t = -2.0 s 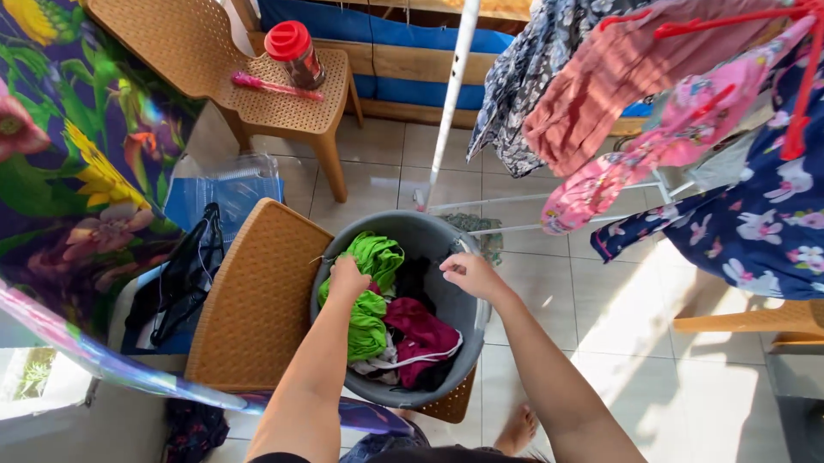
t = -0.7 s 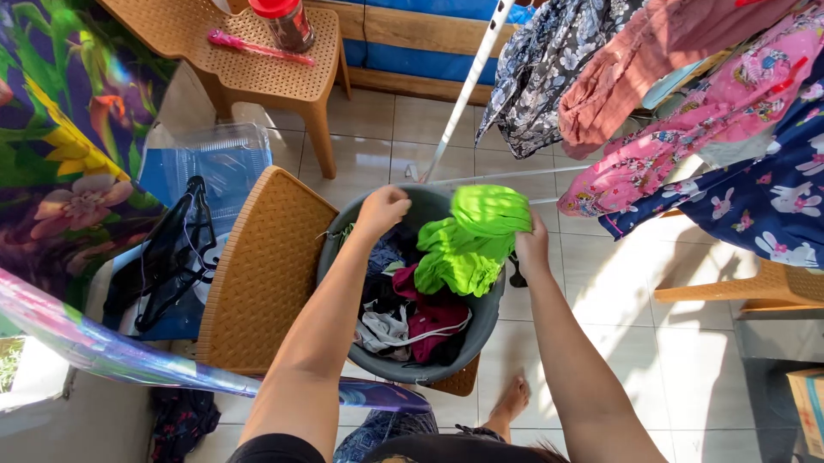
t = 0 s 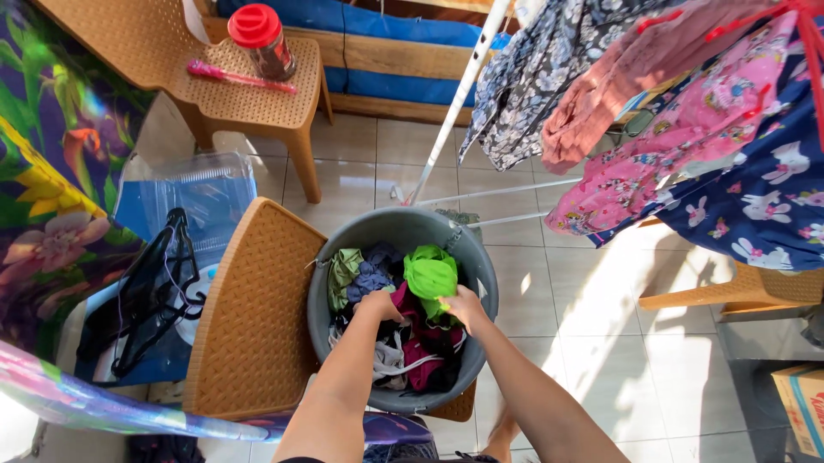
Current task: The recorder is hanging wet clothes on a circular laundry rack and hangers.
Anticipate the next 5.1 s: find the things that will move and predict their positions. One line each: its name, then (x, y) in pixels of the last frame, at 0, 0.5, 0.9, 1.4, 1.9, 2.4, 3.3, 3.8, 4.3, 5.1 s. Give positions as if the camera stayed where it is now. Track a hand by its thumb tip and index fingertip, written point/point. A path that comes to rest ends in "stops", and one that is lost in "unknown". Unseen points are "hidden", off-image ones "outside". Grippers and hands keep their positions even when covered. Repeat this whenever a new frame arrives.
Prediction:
lime green garment: (430, 275) (460, 253) (468, 272) (502, 259) (464, 295) (460, 322) stops
magenta bra: (422, 337) (422, 337) (422, 337) (422, 337) (422, 337) (422, 337) (473, 291) (502, 306) (486, 294) (493, 292)
left hand: (401, 323)/(385, 300) (440, 277)/(431, 262) (404, 267)/(397, 256) (400, 246)/(395, 234) (370, 316)/(369, 313) (377, 335)/(377, 328) (453, 338)/(469, 311) (501, 271)/(515, 277) (498, 248)/(504, 267) (466, 210)/(469, 241)
right hand: (441, 299)/(440, 288) (501, 243)/(468, 239) (535, 251)/(520, 245) (597, 228)/(585, 212) (483, 291)/(478, 283) (448, 338)/(438, 324) (477, 247)/(472, 239) (538, 223)/(533, 207) (521, 286)/(516, 249) (546, 264)/(552, 269)

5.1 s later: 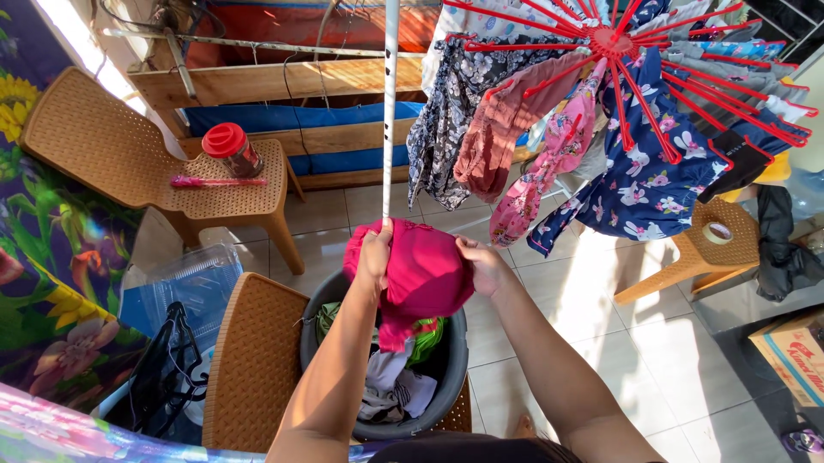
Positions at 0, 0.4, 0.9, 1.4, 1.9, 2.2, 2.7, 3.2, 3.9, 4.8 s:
magenta bra: (415, 270) (423, 266) (442, 254) (459, 235) (546, 223) (587, 190) (576, 136) (570, 124) (550, 143) (554, 158)
left hand: (388, 218)/(394, 240) (421, 223)/(434, 233) (416, 229)/(441, 226) (422, 210)/(462, 209) (522, 198)/(559, 189) (608, 182)/(617, 177) (614, 157)/(616, 136) (613, 149)/(606, 134) (605, 134)/(586, 137) (573, 164)/(564, 160)
right hand: (457, 245)/(461, 247) (457, 212)/(430, 243) (469, 190)/(448, 209) (491, 197)/(475, 208) (565, 195)/(578, 198) (607, 145)/(606, 150) (600, 97)/(595, 105) (604, 85)/(602, 80) (608, 133)/(597, 132) (602, 132)/(578, 120)

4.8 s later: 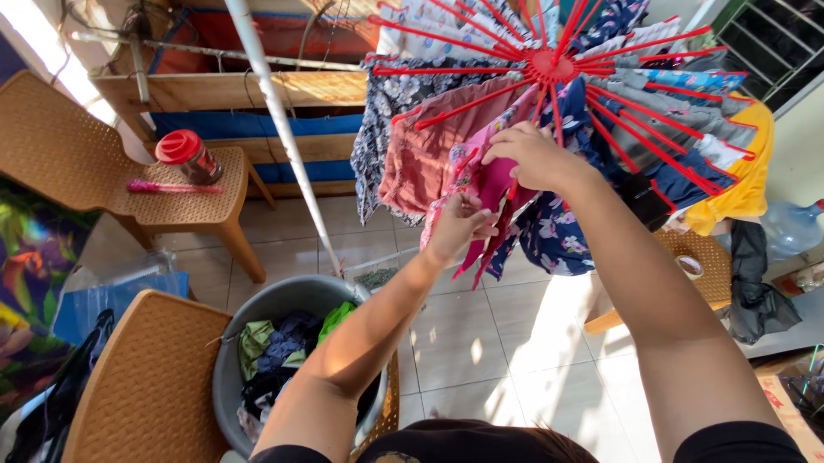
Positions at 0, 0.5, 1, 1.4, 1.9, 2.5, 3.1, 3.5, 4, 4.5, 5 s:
black garment with white print: (264, 386) (264, 386) (264, 386) (264, 386) (264, 386) (269, 356) (183, 339) (214, 319) (225, 321) (167, 377) (168, 352)
left hand: (487, 210)/(480, 204) (335, 234)/(335, 234) (274, 301)/(275, 301) (286, 326)/(285, 327) (293, 343)/(296, 341) (294, 355)/(293, 344) (282, 296)/(280, 286) (303, 304)/(296, 293) (255, 276)/(268, 271) (316, 269)/(342, 276) (244, 251)/(260, 265)
right hand: (514, 178)/(487, 164) (368, 236)/(338, 230) (323, 316)/(310, 310) (331, 347)/(316, 328) (345, 374)/(329, 367) (320, 340)/(304, 318) (292, 295)/(285, 284) (297, 270)/(291, 267) (364, 266)/(360, 268) (236, 287)/(236, 272) (342, 245)/(326, 249)

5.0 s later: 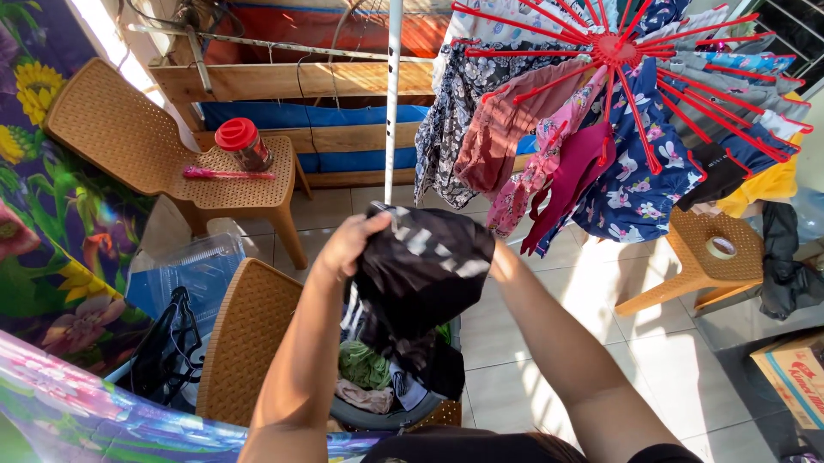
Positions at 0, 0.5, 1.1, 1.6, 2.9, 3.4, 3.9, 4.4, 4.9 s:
black garment with white print: (418, 277) (445, 229) (435, 281) (450, 242) (537, 241) (616, 208) (606, 180) (467, 64) outside
left hand: (387, 216)/(395, 231) (357, 240)/(356, 235) (468, 222)/(467, 226) (445, 170)/(460, 170) (553, 187)/(539, 171) (587, 169)/(568, 167) (574, 105)/(569, 108) outside outside
right hand: (462, 215)/(445, 219) (521, 147)/(499, 154) (451, 255)/(443, 211) (477, 271)/(488, 266) (569, 189)/(560, 186) (647, 112)/(636, 116) (629, 104)/(614, 117) (573, 68)/(570, 73) (526, 13)/(523, 11)

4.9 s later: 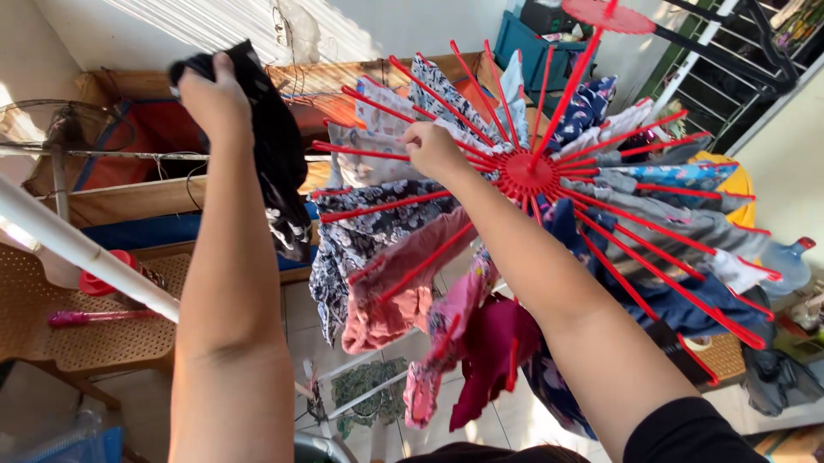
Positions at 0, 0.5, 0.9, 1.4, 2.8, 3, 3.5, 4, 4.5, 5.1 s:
black garment with white print: (268, 144) (296, 140) (296, 154) (305, 157) (346, 128) (341, 133) (334, 136) (310, 136) (312, 147) (326, 142)
red circular laundry rack: (529, 172) (536, 186) (541, 188) (543, 200) (545, 206) (544, 206) (543, 196) (543, 199) (540, 199) (533, 193)
left hand: (220, 50)/(215, 70) (259, 72)/(259, 88) (260, 74)/(260, 88) (288, 88)/(288, 93) (317, 99)/(327, 101) (316, 104)/(329, 107) (310, 111)/(320, 114) (275, 100)/(289, 95) (284, 101)/(298, 108) (333, 120)/(340, 119)
right hand: (406, 145)/(402, 141) (438, 143)/(466, 120) (445, 152)/(448, 146) (451, 169)/(452, 175) (449, 194)/(427, 162) (439, 196)/(427, 168) (359, 152)/(362, 149) (354, 154)/(351, 138) (357, 153)/(350, 143) (349, 118)/(349, 128)

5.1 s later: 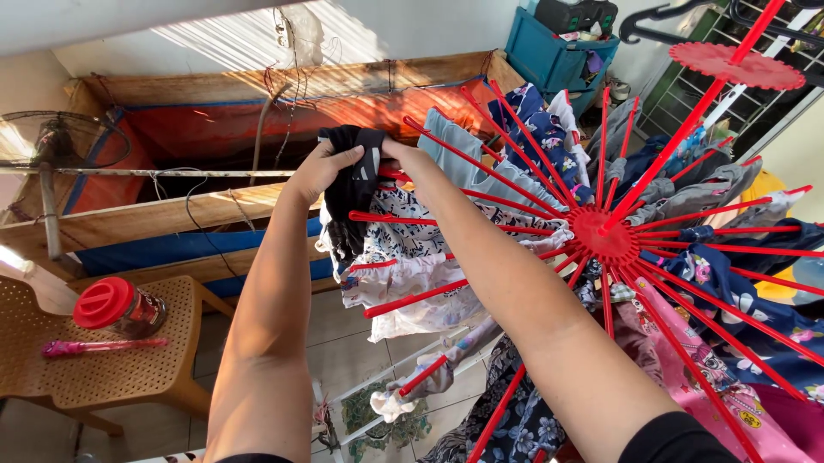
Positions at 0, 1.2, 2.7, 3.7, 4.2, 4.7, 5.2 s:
black garment with white print: (352, 174) (377, 164) (423, 171) (470, 182) (454, 178) (480, 168) (480, 168)
red circular laundry rack: (601, 234) (604, 244) (599, 234) (596, 225) (596, 225) (586, 222) (628, 231)
left hand: (361, 150)/(366, 146) (349, 133)/(350, 134) (353, 135)/(356, 128) (427, 173)/(416, 178) (361, 165)/(354, 166) (408, 138)/(386, 131) (467, 196)/(457, 185)
right hand: (379, 146)/(377, 156) (411, 155)/(421, 157) (541, 207)/(525, 207) (543, 201)/(538, 199) (549, 200)/(545, 200) (554, 200)/(546, 189) (575, 229)/(562, 214)

